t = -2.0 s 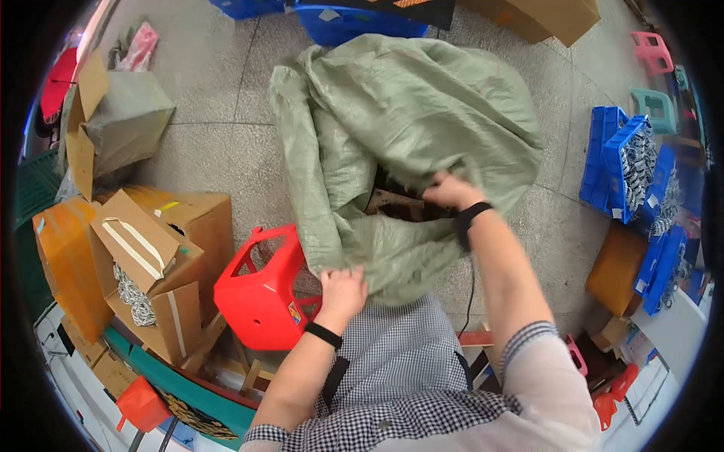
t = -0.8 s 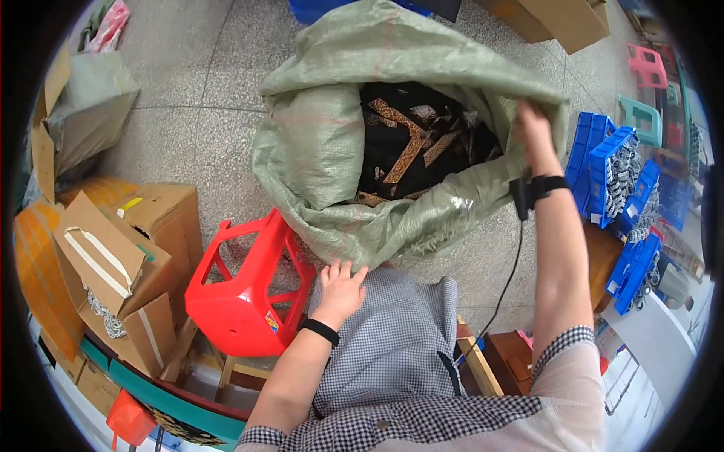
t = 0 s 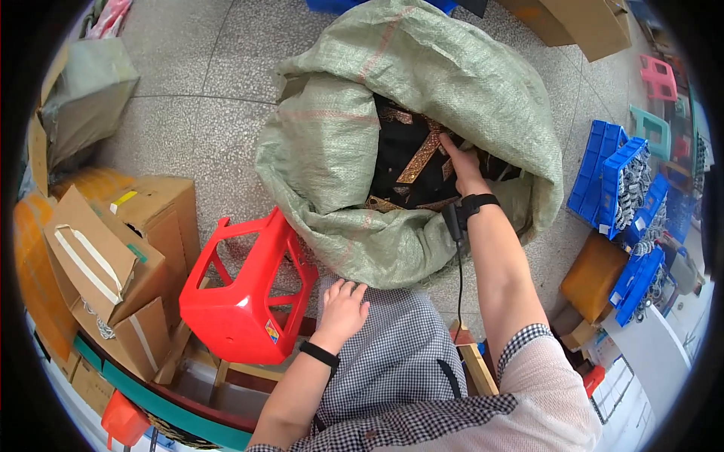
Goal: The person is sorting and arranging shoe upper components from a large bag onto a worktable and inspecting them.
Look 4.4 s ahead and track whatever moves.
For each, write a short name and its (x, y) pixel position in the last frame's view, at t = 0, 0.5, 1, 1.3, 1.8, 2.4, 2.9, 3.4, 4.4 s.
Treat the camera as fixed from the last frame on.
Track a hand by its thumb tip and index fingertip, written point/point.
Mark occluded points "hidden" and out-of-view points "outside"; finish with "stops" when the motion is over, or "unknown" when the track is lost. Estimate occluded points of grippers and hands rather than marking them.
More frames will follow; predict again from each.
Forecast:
bundle of black and gold shoe straps: (421, 158) (421, 158) (399, 156) (403, 162) (441, 200) (455, 297) (389, 426) outside outside
left hand: (366, 305)/(364, 285) (357, 300)/(354, 282) (355, 304)/(352, 287) (351, 304)/(348, 287) (365, 295)/(363, 267) (391, 377)/(425, 330) (341, 433)/(366, 416) outside outside
right hand: (441, 135)/(461, 140) (456, 140)/(454, 148) (408, 134)/(426, 136) (411, 138)/(416, 141) (475, 172)/(468, 170) (527, 314)/(496, 284) outside unknown

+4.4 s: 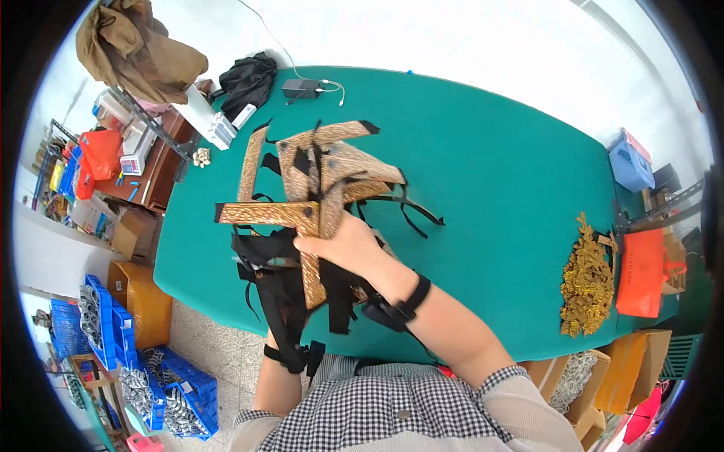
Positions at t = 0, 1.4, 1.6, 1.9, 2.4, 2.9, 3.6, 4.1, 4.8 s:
large green woven sack: outside outside outside outside outside outside (342, 445) stops
bundle of black and gold shoe straps: (311, 226) (266, 275) (264, 258) (264, 258) hidden hidden hidden hidden hidden
left hand: (272, 275)/(293, 259) (225, 310)/(186, 306) (195, 272)/(175, 280) (361, 253)/(370, 226) (374, 406)/(388, 403) (363, 402)/(370, 398) (348, 411)/(352, 409) (329, 421)/(326, 413) (329, 426)/(328, 420)
right hand: (299, 243)/(316, 220) (349, 321)/(355, 308) (408, 363)/(411, 355) (415, 425)/(414, 423) (335, 444)/(336, 442) outside (312, 443)/outside (307, 451)/outside (303, 445)/(299, 450)

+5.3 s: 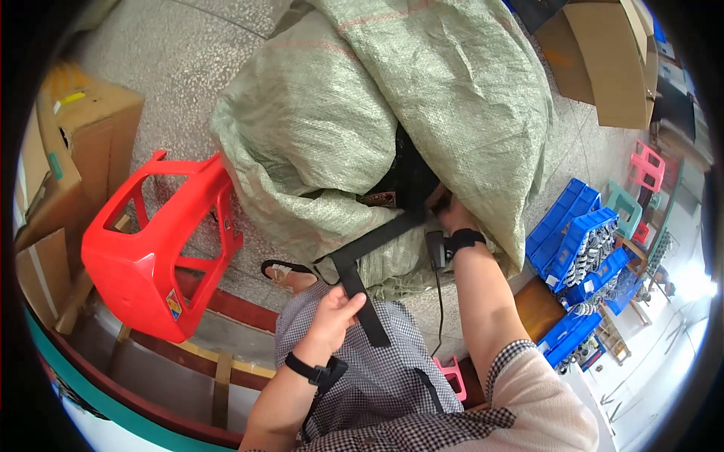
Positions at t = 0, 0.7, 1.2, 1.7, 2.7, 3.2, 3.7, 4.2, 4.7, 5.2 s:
single gold and black V-shaped strap: (348, 258) (155, 314) (174, 295) (208, 287) (228, 289) (239, 295) (247, 317) (196, 440) hidden hidden
bundle of black and gold shoe straps: hidden hidden hidden (414, 187) (412, 199) (406, 199) (419, 200) (441, 232) (495, 239) (470, 362)
left hand: (362, 295)/(363, 291) (189, 345)/(180, 321) (220, 321)/(205, 310) (239, 325)/(225, 306) (251, 327)/(240, 310) (259, 334)/(248, 316) (268, 354)/(254, 335) (253, 442)/(229, 423) outside unknown
right hand: (443, 195)/(449, 186) (463, 188)/(461, 177) (472, 184)/(456, 180) (407, 185)/(410, 183) (431, 187)/(428, 175) (416, 189)/(416, 178) (436, 183)/(443, 175) (503, 259)/(490, 250) (581, 327)/(559, 309) (555, 438)/(528, 419)

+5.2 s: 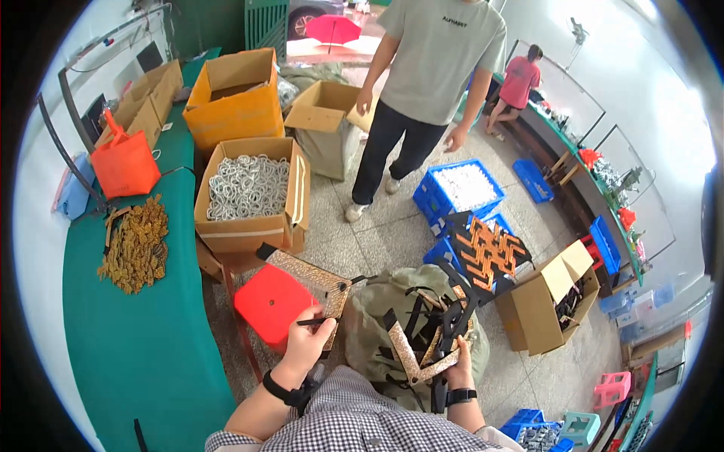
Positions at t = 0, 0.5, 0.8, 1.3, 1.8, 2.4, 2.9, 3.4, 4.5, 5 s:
single gold and black V-shaped strap: (328, 284) (304, 282) (302, 298) (269, 443) outside hidden hidden hidden hidden hidden
bundle of black and gold shoe straps: (436, 325) (448, 304) (439, 301) (387, 320) outside outside outside stops
left hand: (333, 322)/(328, 308) (313, 323)/(309, 310) (322, 338)/(314, 324) outside/(308, 446) outside outside unknown
right hand: (461, 337)/(451, 335) (476, 317)/(469, 309) (475, 307)/(466, 302) (443, 294)/(414, 291) (378, 415)/(299, 411) outside (259, 434)/(228, 424) outside (381, 446)/outside (400, 342)/(381, 344)

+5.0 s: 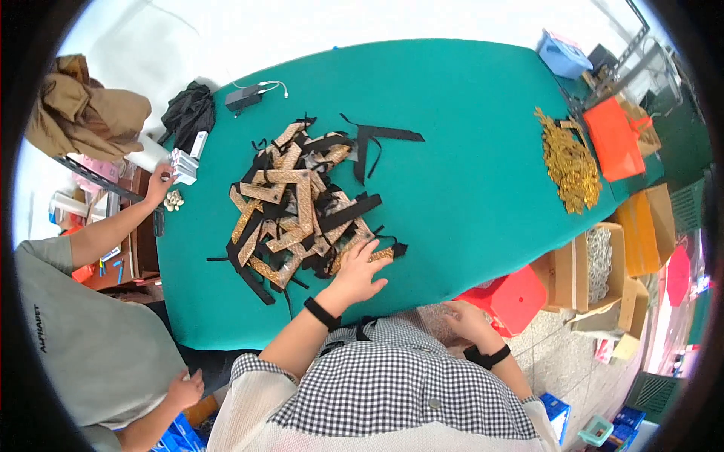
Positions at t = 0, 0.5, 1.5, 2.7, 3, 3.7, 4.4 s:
large green woven sack: hidden (475, 382) (428, 384) stops
bundle of black and gold shoe straps: hidden hidden hidden (387, 396) (389, 398) (395, 397) (402, 404)
left hand: (382, 277)/(388, 258) (299, 200)/(316, 188) (392, 269)/(397, 270) (385, 293)/(387, 293) (382, 292)/(384, 291) (396, 301)/(398, 300) (417, 307)/(422, 308)
right hand: (446, 318)/(446, 303) (448, 350)/(449, 351) (417, 335)/(416, 337) (394, 385)/(386, 407) (396, 391)/(389, 403) (393, 404)/(394, 410) (387, 412)/(388, 415)

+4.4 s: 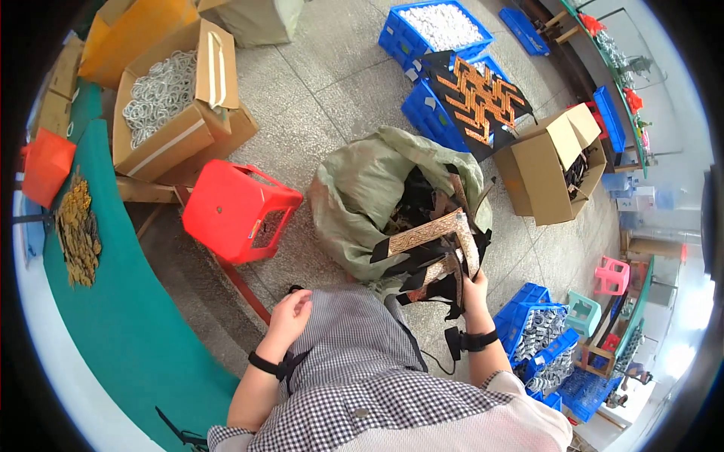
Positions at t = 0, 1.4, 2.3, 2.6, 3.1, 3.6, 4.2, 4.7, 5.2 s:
bundle of black and gold shoe straps: (439, 243) (393, 165) outside outside outside outside stops
single gold and black V-shaped strap: hidden (298, 211) (298, 211) (298, 211) (298, 211) (298, 211) (298, 211) (298, 225) (298, 241)
left hand: (309, 304)/(307, 293) (271, 288)/(249, 259) (231, 433)/(225, 434) outside outside outside (194, 361)/(165, 353) (191, 391)/(180, 389) (205, 362)/(168, 361)
right hand: (459, 270)/(461, 263) (431, 241)/(398, 165) outside outside outside (293, 293)/(300, 296) (332, 252)/(336, 253) (305, 215)/(313, 204) (302, 253)/(310, 246)

